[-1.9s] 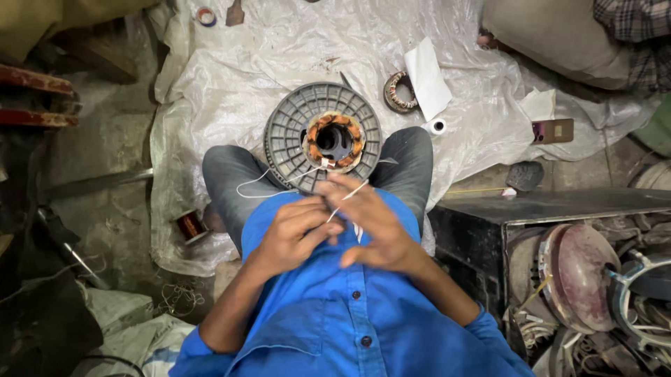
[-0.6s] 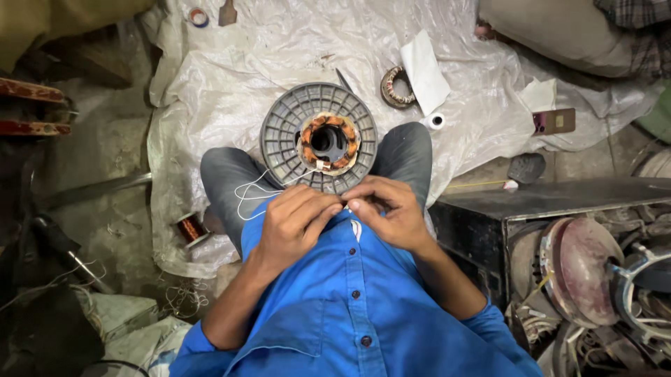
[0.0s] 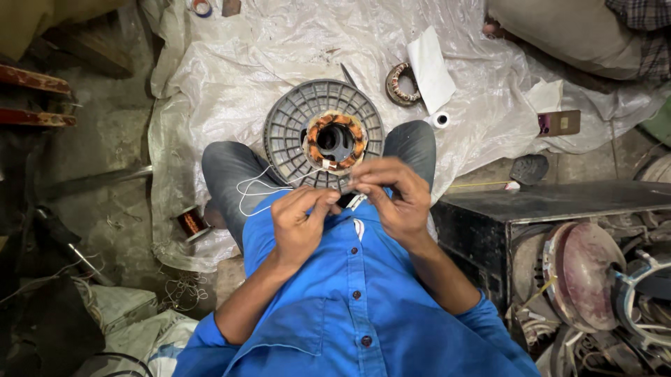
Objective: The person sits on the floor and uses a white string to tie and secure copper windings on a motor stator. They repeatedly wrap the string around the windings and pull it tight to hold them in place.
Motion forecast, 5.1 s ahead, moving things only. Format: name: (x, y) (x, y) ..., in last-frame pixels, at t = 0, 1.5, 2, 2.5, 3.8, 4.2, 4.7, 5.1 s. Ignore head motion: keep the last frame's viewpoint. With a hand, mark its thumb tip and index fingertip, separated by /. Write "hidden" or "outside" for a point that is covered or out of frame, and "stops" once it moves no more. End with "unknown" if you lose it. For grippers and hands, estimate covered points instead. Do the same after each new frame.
white string: (262, 190) (254, 190) (253, 193) (325, 197) (311, 187) (316, 174) (325, 197) (318, 180)
left hand: (335, 194)/(335, 192) (330, 179)/(327, 148) (329, 195)/(326, 188) (348, 245)/(358, 221) (295, 266)/(319, 224) (247, 289)/(287, 255) (265, 304)/(304, 286) (276, 305)/(311, 277)
right hand: (359, 186)/(366, 181) (347, 161)/(344, 152) (355, 163)/(354, 142) (328, 270)/(309, 261) (375, 189)/(385, 155) (448, 171)/(443, 173) (380, 197)/(393, 160) (452, 158)/(451, 159)

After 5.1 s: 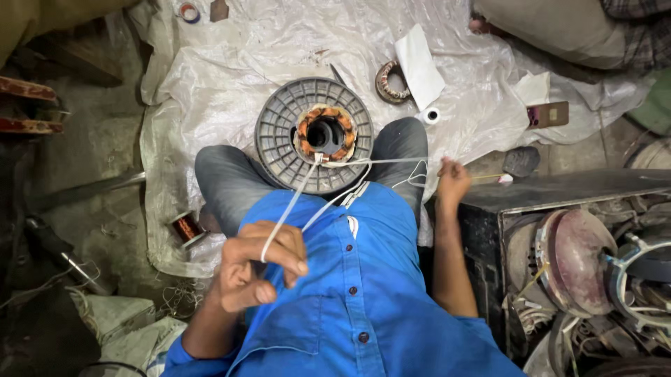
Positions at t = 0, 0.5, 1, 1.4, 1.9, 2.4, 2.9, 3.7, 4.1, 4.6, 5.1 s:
white string: (309, 178) (309, 181) (312, 181) (328, 193) (341, 230) (374, 232) (381, 244) (397, 200) stops
left hand: (267, 297)/(302, 270) (270, 307)/(309, 278) (284, 267)/(323, 258) (310, 244)/(322, 225) (317, 194)/(326, 186) (311, 174)/(323, 164) (315, 172)/(323, 157) (315, 163)/(318, 147) stops
right hand: (443, 153)/(441, 154) (412, 164)/(405, 171) (371, 179)/(379, 160) (338, 239)/(335, 233) (403, 376)/(395, 365) (401, 281)/(396, 263) (323, 182)/(320, 172) (329, 173)/(330, 165) (330, 167)/(332, 161) (324, 181)/(331, 177) (325, 184)/(329, 180)

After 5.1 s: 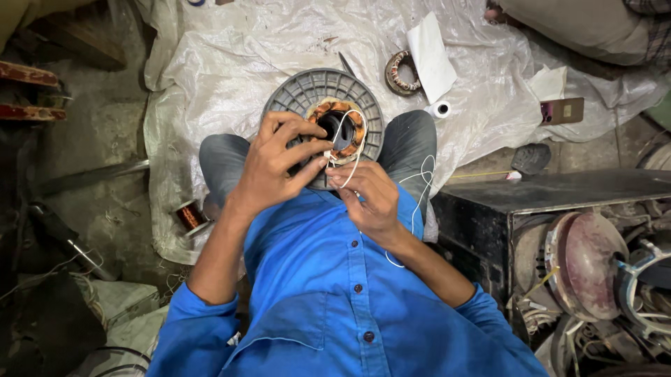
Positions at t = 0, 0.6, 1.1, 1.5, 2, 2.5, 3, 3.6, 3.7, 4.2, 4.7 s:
white string: (407, 204) (406, 205) (363, 225) (364, 226) (366, 226) (364, 223) (416, 220) (346, 170) (333, 178) (333, 172) (337, 170)
left hand: (323, 161)/(327, 144) (320, 162)/(319, 154) (324, 164)/(320, 156) (324, 164)/(319, 156) (325, 161)/(327, 146) (328, 163)/(329, 146) (332, 162)/(334, 145) (330, 162)/(331, 146) stops
right hand: (332, 183)/(336, 179) (333, 178)/(338, 176) (333, 138)/(336, 136) (341, 138)/(339, 134) (332, 135)/(338, 126) (338, 174)/(356, 172) (475, 279)/(471, 272) (343, 177)/(351, 169) (328, 198)/(335, 188) (334, 214)/(339, 218) (327, 224)/(334, 221)

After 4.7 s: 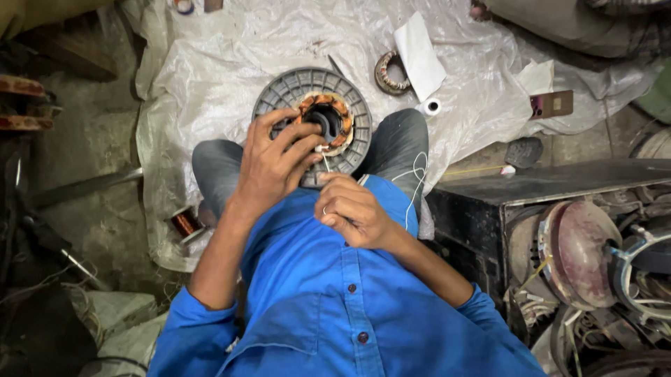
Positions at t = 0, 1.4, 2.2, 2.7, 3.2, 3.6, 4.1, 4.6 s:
white string: (327, 167) (349, 210) (350, 212) (346, 210) (351, 210) stops
left hand: (319, 155)/(318, 139) (353, 206)/(345, 201) (330, 213)/(328, 213) (314, 176)/(316, 173) (318, 165)/(306, 138) (312, 168)/(308, 147) (312, 167)/(307, 148) (319, 169)/(312, 159)
right hand: (319, 220)/(326, 217) (343, 182)/(341, 166) (352, 203)/(355, 191) (351, 176)/(358, 172) (357, 136)/(362, 134) (355, 139)/(362, 135) (337, 150)/(344, 146) (322, 149)/(319, 131)

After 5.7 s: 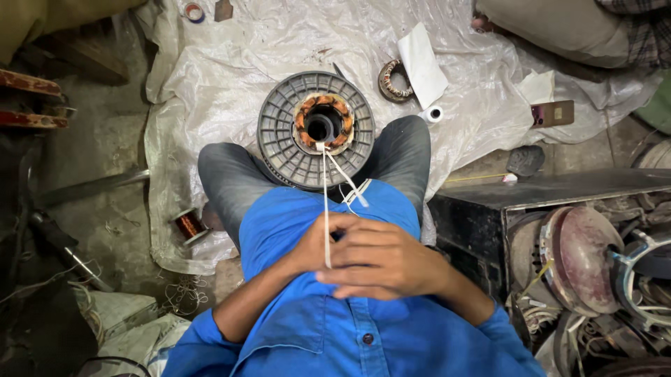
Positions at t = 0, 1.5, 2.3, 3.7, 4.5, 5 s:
white string: (326, 199) (345, 170) (319, 174) (342, 168) (325, 167) (334, 140)
left hand: (364, 241)/(366, 233) (287, 215)/(318, 222) (299, 243)/(336, 234) (308, 259)/(340, 247) (324, 196)/(338, 186) (300, 97)/(293, 67)
right hand: (338, 304)/(318, 283) (499, 173)/(485, 175) (373, 170)/(379, 162) (368, 167)/(374, 161) (341, 191)/(339, 172) (335, 170)/(337, 163)

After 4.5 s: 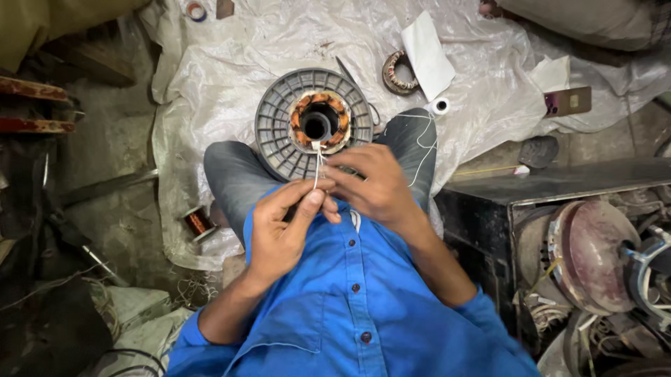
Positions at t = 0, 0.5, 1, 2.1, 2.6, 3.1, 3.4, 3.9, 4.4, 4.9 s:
white string: (319, 168) (328, 139) (342, 126) (354, 125) (365, 159) (395, 176) (346, 158) (329, 163) (320, 161) (322, 150)
left hand: (317, 197)/(331, 186) (289, 98)/(281, 67) (313, 154)/(311, 139) (317, 142)/(314, 139) (318, 140)/(314, 137) (319, 139)/(316, 137) (318, 139)/(315, 137) (314, 136)/(312, 129) (320, 156)/(318, 137) (315, 153)/(312, 144)
right hand: (337, 190)/(333, 172) (331, 169)/(332, 162) (325, 150)/(330, 145) (331, 166)/(339, 158) (421, 187)/(418, 177) (599, 157)/(658, 154) (340, 168)/(353, 142) (332, 170)/(336, 167) (325, 176)/(327, 169) (327, 150)/(324, 136)

